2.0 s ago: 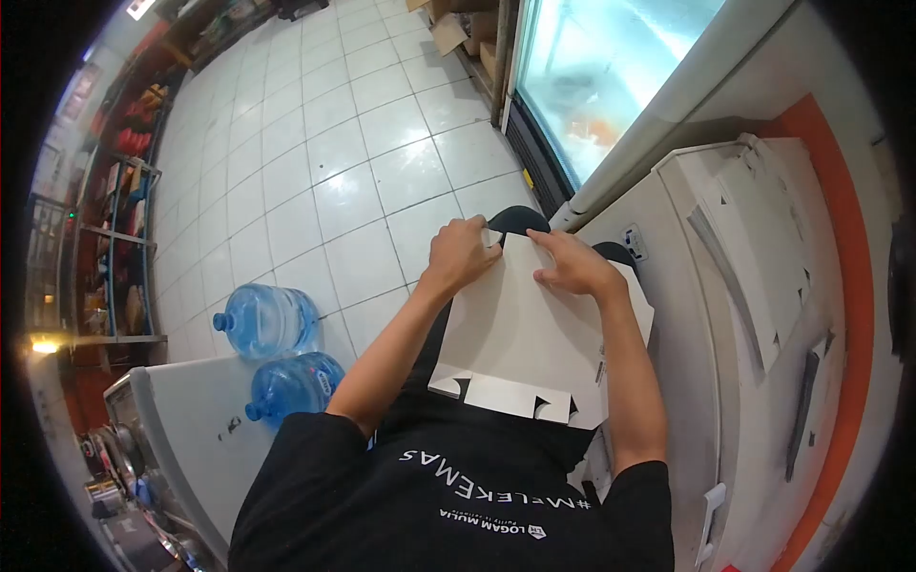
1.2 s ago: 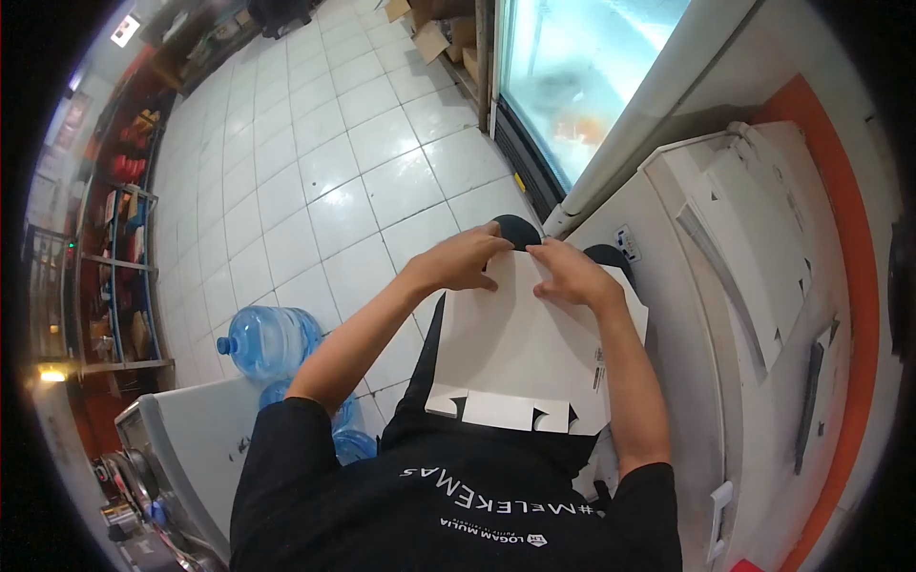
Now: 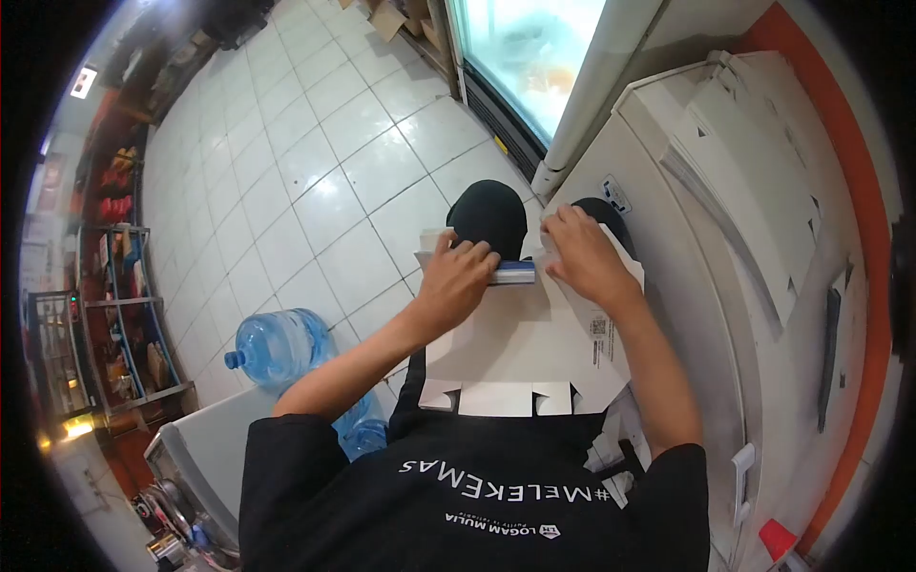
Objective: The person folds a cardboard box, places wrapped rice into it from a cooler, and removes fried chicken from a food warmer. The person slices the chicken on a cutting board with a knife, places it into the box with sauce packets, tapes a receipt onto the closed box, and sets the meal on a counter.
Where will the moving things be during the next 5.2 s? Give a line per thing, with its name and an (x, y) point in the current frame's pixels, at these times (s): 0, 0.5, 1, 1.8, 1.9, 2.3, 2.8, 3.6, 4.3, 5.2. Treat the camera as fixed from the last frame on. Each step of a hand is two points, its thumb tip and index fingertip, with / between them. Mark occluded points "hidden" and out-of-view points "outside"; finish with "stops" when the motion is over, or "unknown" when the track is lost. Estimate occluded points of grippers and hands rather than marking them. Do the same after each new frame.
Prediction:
flat cardboard box blanks with blue print: (518, 336) (523, 344) (508, 345) (510, 261) (512, 265) (520, 276) (514, 240) (528, 239) hidden (874, 345)
left hand: (482, 273)/(492, 259) (487, 277)/(497, 259) (434, 293)/(438, 289) (455, 336)/(423, 318) (450, 338)/(402, 307) (454, 353)/(460, 322) (451, 322)/(448, 313) (442, 333)/(438, 305) (243, 338)/(256, 298) (434, 243)/(453, 240)
right hand: (556, 249)/(553, 237) (535, 274)/(537, 262) (521, 276)/(526, 268) (556, 342)/(553, 317) (558, 349)/(558, 323) (570, 352)/(569, 328) (556, 331)/(573, 312) (517, 325)/(530, 322) unknown

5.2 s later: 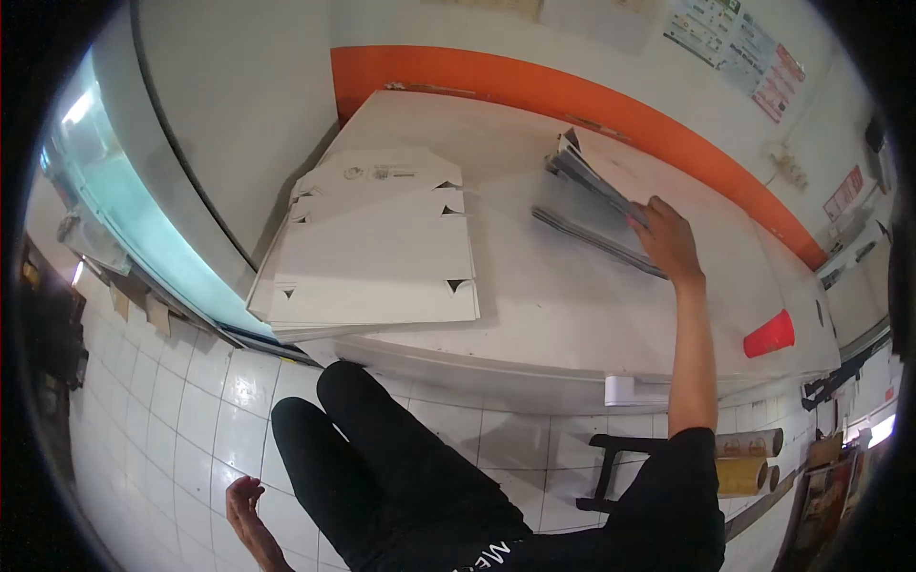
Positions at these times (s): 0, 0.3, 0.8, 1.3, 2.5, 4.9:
flat cardboard box blanks with blue print: (601, 182) (600, 201) (581, 208) (581, 208) hidden hidden
flat white cardboard box blanks: (375, 240) (375, 240) (375, 240) (365, 247) (357, 256) hidden
left hand: (230, 492)/(247, 481) (255, 470)/(277, 466) (290, 457)/(292, 446) (280, 308)/(277, 306) (299, 338)/(262, 313) unknown
right hand: (631, 222)/(635, 208) (620, 252)/(619, 236) (589, 257)/(594, 215) (453, 326)/(453, 270) (467, 304)/(460, 267) unknown

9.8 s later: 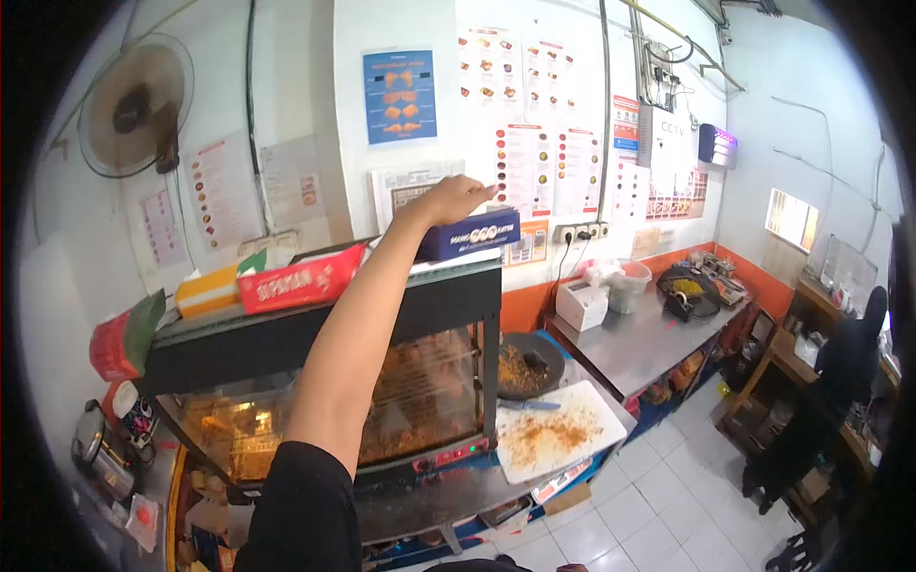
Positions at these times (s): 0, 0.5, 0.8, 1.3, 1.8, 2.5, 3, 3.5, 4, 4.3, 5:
blue Mang Katsu takeaway box: (469, 229) (460, 233) (454, 204) (619, 231) (593, 344) (276, 566) outside hidden hidden hidden hidden
left hand: (496, 194)/(482, 202) (479, 211)/(480, 222) (470, 204)/(472, 188) (661, 297)/(661, 265) (636, 359)/(626, 350) outside unknown
right hand: (559, 569)/(556, 568) (569, 421)/(565, 421) (542, 256)/(543, 228) (623, 294)/(621, 277) (609, 382)/(628, 353) outside/(297, 547) outside unknown

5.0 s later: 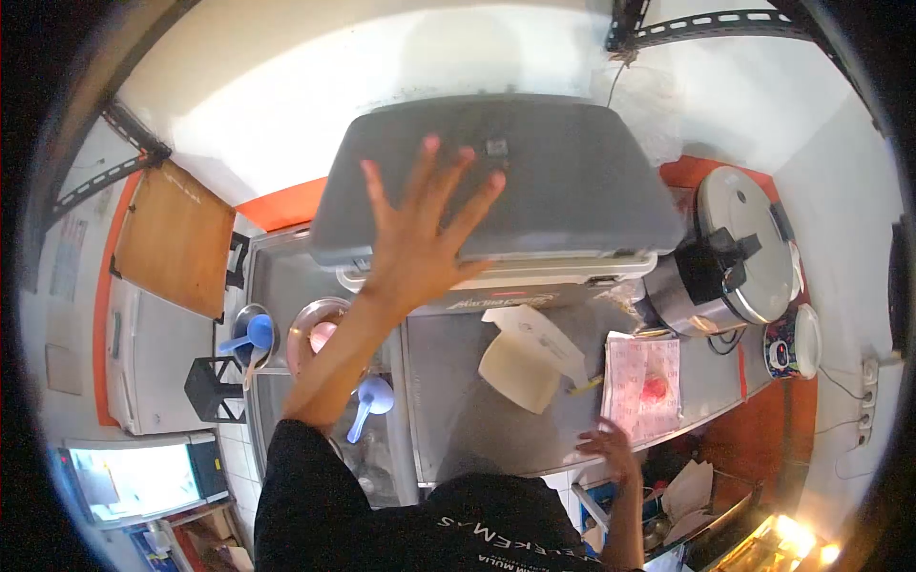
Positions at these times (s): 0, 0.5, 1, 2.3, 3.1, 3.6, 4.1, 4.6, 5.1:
blue Mang Katsu takeaway box: (527, 363) (527, 363) (527, 363) (612, 517) outside stops
gray cooler lid: (494, 179) (466, 55) (459, 127) (647, 526) stops
paper-wrapped rice portion: hidden (554, 175) (582, 380) hidden outside stops
left hand: (490, 260)/(499, 172) (472, 17)/(418, 14) (463, 183)/(453, 115) (600, 495)/(601, 480) outside outside outside unknown
right hand: (592, 440)/(592, 420) (540, 196)/(549, 158) (589, 417)/(559, 360) outside outside outside outside unknown

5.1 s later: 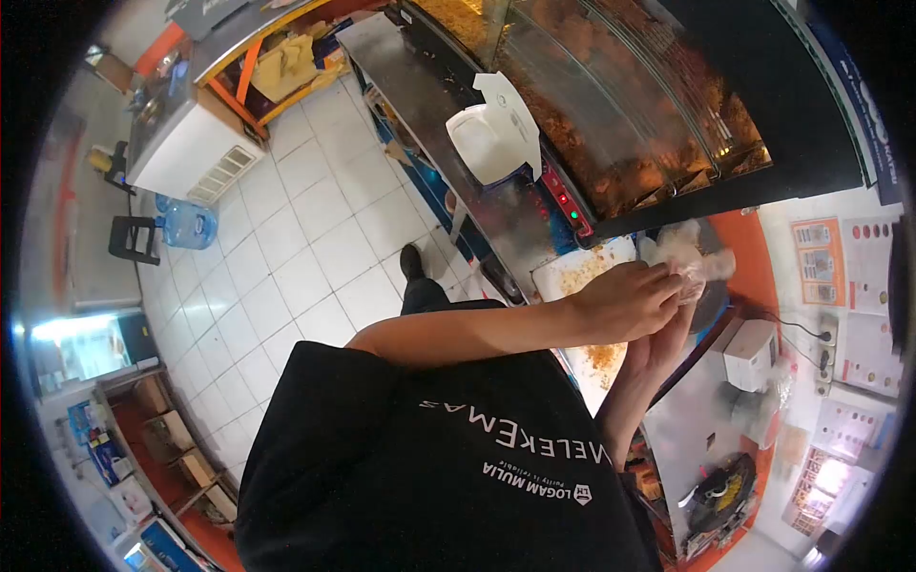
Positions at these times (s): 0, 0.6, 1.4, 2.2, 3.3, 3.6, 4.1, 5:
piece of fried chicken: hidden hidden hidden hidden (712, 92) (714, 97) (708, 97) (609, 140)
left hand: (664, 314)/(674, 291) (595, 361)/(605, 347) (401, 189)/(430, 168) (392, 172)/(416, 155) (399, 151)/(418, 135) (395, 149)/(411, 135) (398, 146)/(416, 132) (550, 37)/outside
right hand: (695, 295)/(683, 262) (726, 227)/(698, 182) (712, 109)/(730, 115) (713, 82)/(723, 80) (727, 83)/(737, 85) (726, 87)/(737, 89) (719, 105)/(730, 107) (605, 163)/(635, 165)

